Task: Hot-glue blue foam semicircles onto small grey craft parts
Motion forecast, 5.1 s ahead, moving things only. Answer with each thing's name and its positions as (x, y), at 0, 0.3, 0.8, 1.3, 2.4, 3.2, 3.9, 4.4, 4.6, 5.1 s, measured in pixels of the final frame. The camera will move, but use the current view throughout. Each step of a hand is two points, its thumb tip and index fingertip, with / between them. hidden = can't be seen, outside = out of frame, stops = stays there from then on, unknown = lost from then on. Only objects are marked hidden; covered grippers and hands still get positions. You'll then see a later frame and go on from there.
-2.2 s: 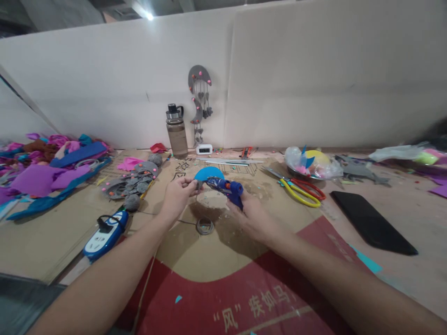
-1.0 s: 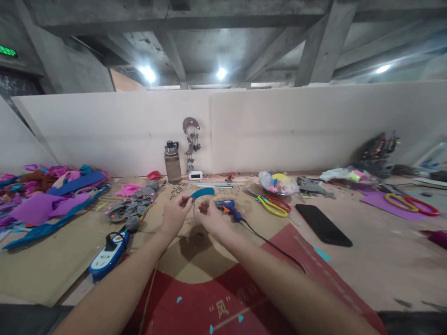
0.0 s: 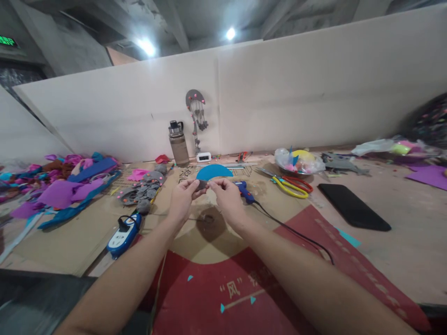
blue hot glue gun: (242, 188) (242, 188) (242, 188) (242, 188) (242, 188) (242, 188) (242, 188) (234, 187) (232, 187) (221, 175)
blue foam semicircle with grey part and string: (213, 172) (213, 172) (213, 171) (216, 173) (203, 175) (201, 174) (172, 167) (176, 166) (178, 165) (185, 168)
left hand: (201, 180)/(200, 182) (200, 179)/(200, 182) (201, 180)/(201, 182) (201, 180)/(202, 181) (203, 184)/(204, 185) (208, 186)/(204, 188) (182, 174)/(180, 177) (186, 173)/(183, 176) (187, 174)/(184, 177) (195, 179)/(191, 180)
right hand: (211, 180)/(211, 185) (211, 180)/(210, 183) (212, 179)/(211, 182) (210, 180)/(211, 183) (205, 183)/(209, 177) (208, 185)/(217, 190) (199, 207)/(198, 214) unknown

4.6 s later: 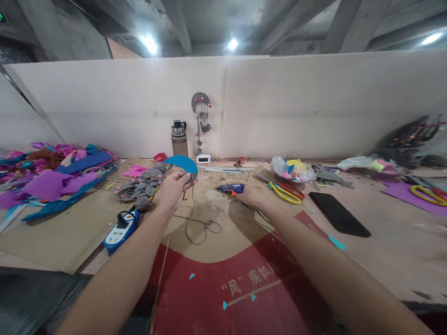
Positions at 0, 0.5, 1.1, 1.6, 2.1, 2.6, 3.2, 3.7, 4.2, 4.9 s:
blue hot glue gun: (234, 189) (230, 175) (223, 182) (223, 183) (224, 182) (225, 182) (233, 189) (240, 191) stops
blue foam semicircle with grey part and string: (183, 164) (189, 167) (193, 168) (193, 168) (191, 168) (189, 167) (186, 165) (193, 167) stops
left hand: (192, 173)/(188, 176) (198, 178)/(195, 180) (201, 181)/(197, 181) (200, 180)/(197, 182) (198, 180)/(195, 180) (197, 178)/(194, 179) (193, 176)/(191, 177) (196, 178)/(195, 177) (200, 178)/(196, 178) (203, 178)/(198, 179)
right hand: (235, 197)/(238, 197) (226, 190)/(223, 186) (223, 194)/(218, 185) (223, 195)/(218, 186) (225, 195)/(220, 186) (225, 194)/(221, 186) (237, 190)/(243, 192) (197, 182)/(203, 178) (208, 176)/(209, 180) (211, 176)/(211, 181)

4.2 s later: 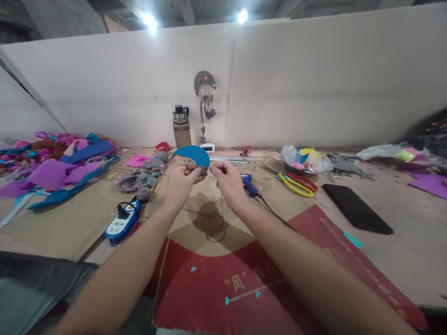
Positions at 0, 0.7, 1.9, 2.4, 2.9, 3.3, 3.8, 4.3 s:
blue foam semicircle with grey part and string: (194, 154) (196, 155) (209, 162) (218, 161) (216, 162) (199, 153) (185, 150) (196, 153)
left hand: (203, 168)/(198, 168) (205, 168)/(200, 169) (213, 173)/(207, 172) (206, 170)/(202, 169) (201, 167)/(199, 168) (184, 162)/(184, 163) (176, 161)/(176, 159) (184, 164)/(184, 163)
right hand: (211, 165)/(212, 170) (214, 166)/(214, 171) (211, 170)/(208, 173) (212, 173)/(212, 175) (210, 173)/(210, 177) (204, 183)/(204, 188) (235, 173)/(235, 177) unknown

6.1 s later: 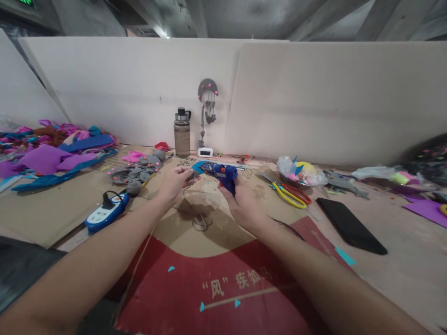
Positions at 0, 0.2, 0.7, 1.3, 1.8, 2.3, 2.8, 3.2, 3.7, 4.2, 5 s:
blue hot glue gun: (224, 173) (222, 174) (220, 175) (219, 176) (221, 176) (221, 177) (222, 176) (229, 176) (245, 187) stops
blue foam semicircle with grey part and string: (198, 167) (200, 169) (201, 169) (203, 167) (203, 165) (202, 164) (202, 163) (204, 162) (217, 169) (223, 169) (228, 169)
left hand: (196, 169)/(194, 173) (198, 171)/(195, 174) (200, 172)/(198, 175) (199, 171)/(196, 175) (195, 168)/(194, 172) (194, 167)/(192, 171) (193, 166)/(192, 171) (192, 165)/(191, 169) (204, 171)/(204, 171) (209, 169)/(207, 171) (210, 173)/(212, 173)
right hand: (223, 186)/(221, 178) (223, 187)/(221, 180) (222, 187)/(220, 179) (222, 189)/(220, 182) (222, 188)/(220, 179) (222, 188)/(221, 180) (223, 188)/(223, 178) (229, 185)/(228, 187) (211, 186)/(216, 181) (218, 175)/(221, 182) (222, 176)/(222, 178)

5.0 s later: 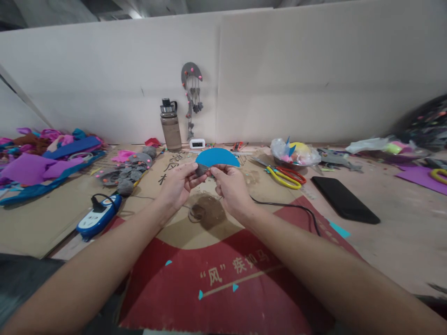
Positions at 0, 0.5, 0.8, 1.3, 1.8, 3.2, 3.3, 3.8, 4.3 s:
blue foam semicircle with grey part and string: (217, 158) (213, 161) (212, 159) (200, 157) (201, 156) (187, 153) (187, 152) (183, 151) (180, 153)
left hand: (198, 165)/(201, 165) (204, 170)/(206, 172) (211, 174)/(207, 171) (209, 173)/(206, 172) (211, 177)/(206, 173) (198, 165)/(192, 168) (197, 164)/(191, 168) (192, 162)/(187, 165) (189, 164)/(186, 165)
right hand: (211, 167)/(212, 168) (210, 168)/(212, 171) (211, 168)/(214, 171) (209, 171)/(209, 173) (216, 167)/(215, 170) (213, 172)/(215, 176) (213, 172)/(215, 177) (209, 187)/(208, 193) (207, 193)/(204, 198)

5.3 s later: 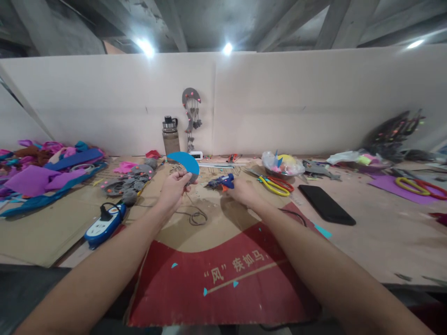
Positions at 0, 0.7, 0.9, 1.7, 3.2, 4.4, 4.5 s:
blue hot glue gun: (223, 181) (222, 165) (217, 171) (215, 175) (216, 174) stops
right hand: (227, 192)/(229, 192) (221, 179)/(219, 172) (219, 184)/(215, 179) (217, 185)/(214, 177) (219, 185)/(217, 178) stops

